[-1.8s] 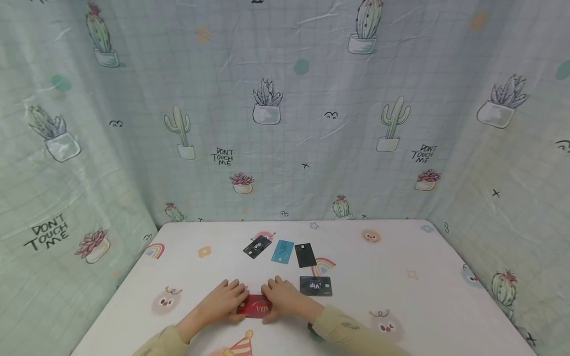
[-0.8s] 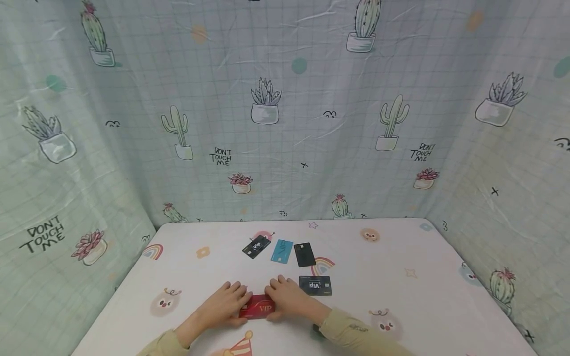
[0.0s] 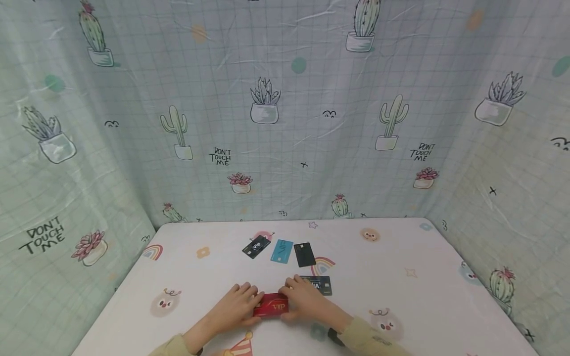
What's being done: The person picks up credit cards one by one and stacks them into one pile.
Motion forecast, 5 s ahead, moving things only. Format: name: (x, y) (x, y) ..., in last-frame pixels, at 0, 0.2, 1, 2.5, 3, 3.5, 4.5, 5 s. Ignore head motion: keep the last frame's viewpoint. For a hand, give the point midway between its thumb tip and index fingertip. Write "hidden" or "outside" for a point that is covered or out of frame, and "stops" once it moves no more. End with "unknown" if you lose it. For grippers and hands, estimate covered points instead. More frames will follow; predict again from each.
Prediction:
red VIP card: (271, 305) (276, 305) (293, 301) (313, 291) (315, 286) stops
left hand: (262, 309) (267, 309) (283, 306) (299, 294) (302, 289) stops
right hand: (277, 307) (282, 308) (300, 303) (323, 293) (325, 289) stops

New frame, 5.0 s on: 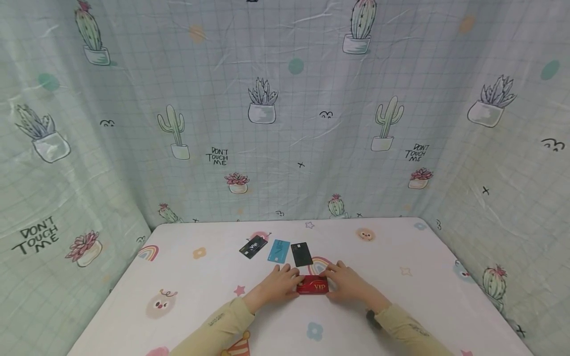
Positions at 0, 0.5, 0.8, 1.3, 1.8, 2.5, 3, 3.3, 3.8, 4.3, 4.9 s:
left hand: (301, 289) (301, 289) (301, 289) (299, 284) (290, 259) (295, 245) (294, 248) (293, 250) (293, 254) (293, 260) (298, 251)
right hand: (322, 288) (322, 288) (321, 287) (319, 279) (312, 262) (301, 262) (298, 265) (299, 266) (306, 264) (311, 259) (311, 253)

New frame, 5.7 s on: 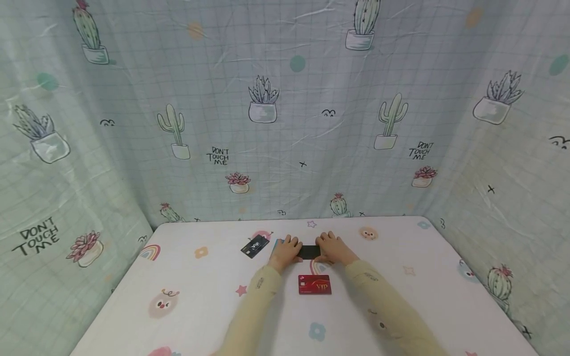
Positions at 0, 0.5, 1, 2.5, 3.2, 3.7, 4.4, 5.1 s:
plain black card: (309, 252) (309, 252) (310, 252) (310, 252) (311, 253) (312, 254) (314, 265) (315, 278)
left hand: (301, 253) (301, 253) (301, 253) (301, 253) (301, 254) (302, 255) (304, 266) (306, 281)
right hand: (315, 254) (315, 255) (315, 255) (314, 255) (313, 255) (316, 257) (320, 267) (323, 279)

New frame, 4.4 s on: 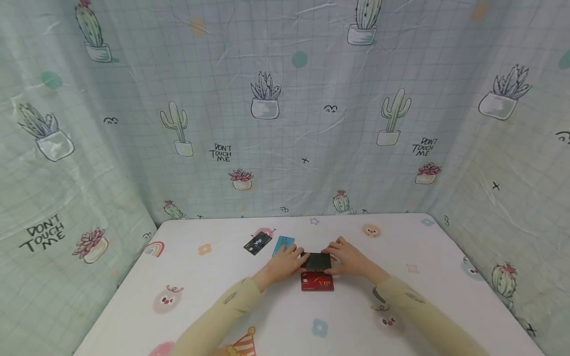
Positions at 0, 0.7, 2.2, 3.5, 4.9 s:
plain black card: (316, 262) (317, 275) (318, 281) stops
left hand: (306, 263) (308, 278) (307, 285) (308, 284) (293, 278)
right hand: (322, 264) (325, 276) (323, 283) (324, 284) (314, 268)

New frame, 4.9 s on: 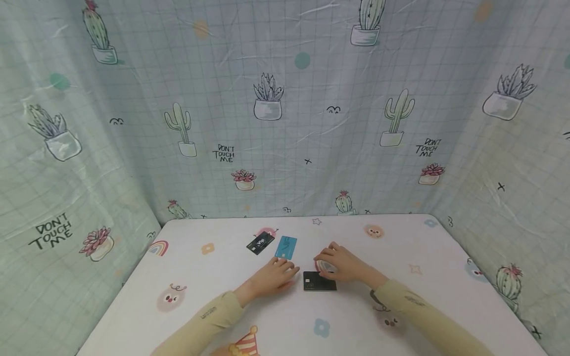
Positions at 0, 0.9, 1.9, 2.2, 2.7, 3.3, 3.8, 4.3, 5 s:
left hand: (295, 278) (277, 265) (281, 265) unknown
right hand: (316, 268) (300, 249) (294, 249) (296, 250) (298, 253) (301, 258) (302, 261) (303, 259) (302, 248)

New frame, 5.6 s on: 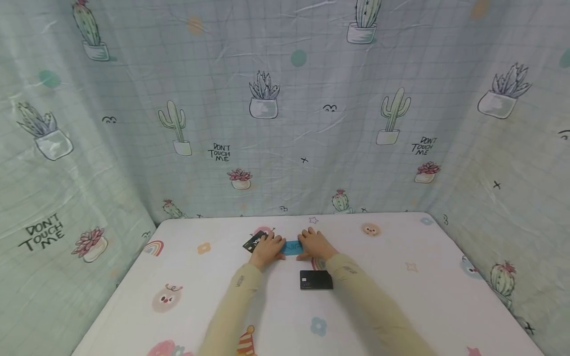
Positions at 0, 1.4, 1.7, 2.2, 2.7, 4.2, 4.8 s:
light blue card: (291, 247) (292, 249) (292, 250) (292, 250) (294, 251) (304, 261) (310, 267)
left hand: (284, 250) (284, 251) (285, 251) (284, 251) (286, 252) (294, 264) (301, 271)
right hand: (296, 251) (295, 252) (295, 252) (295, 252) (297, 252) (309, 263) (316, 268)

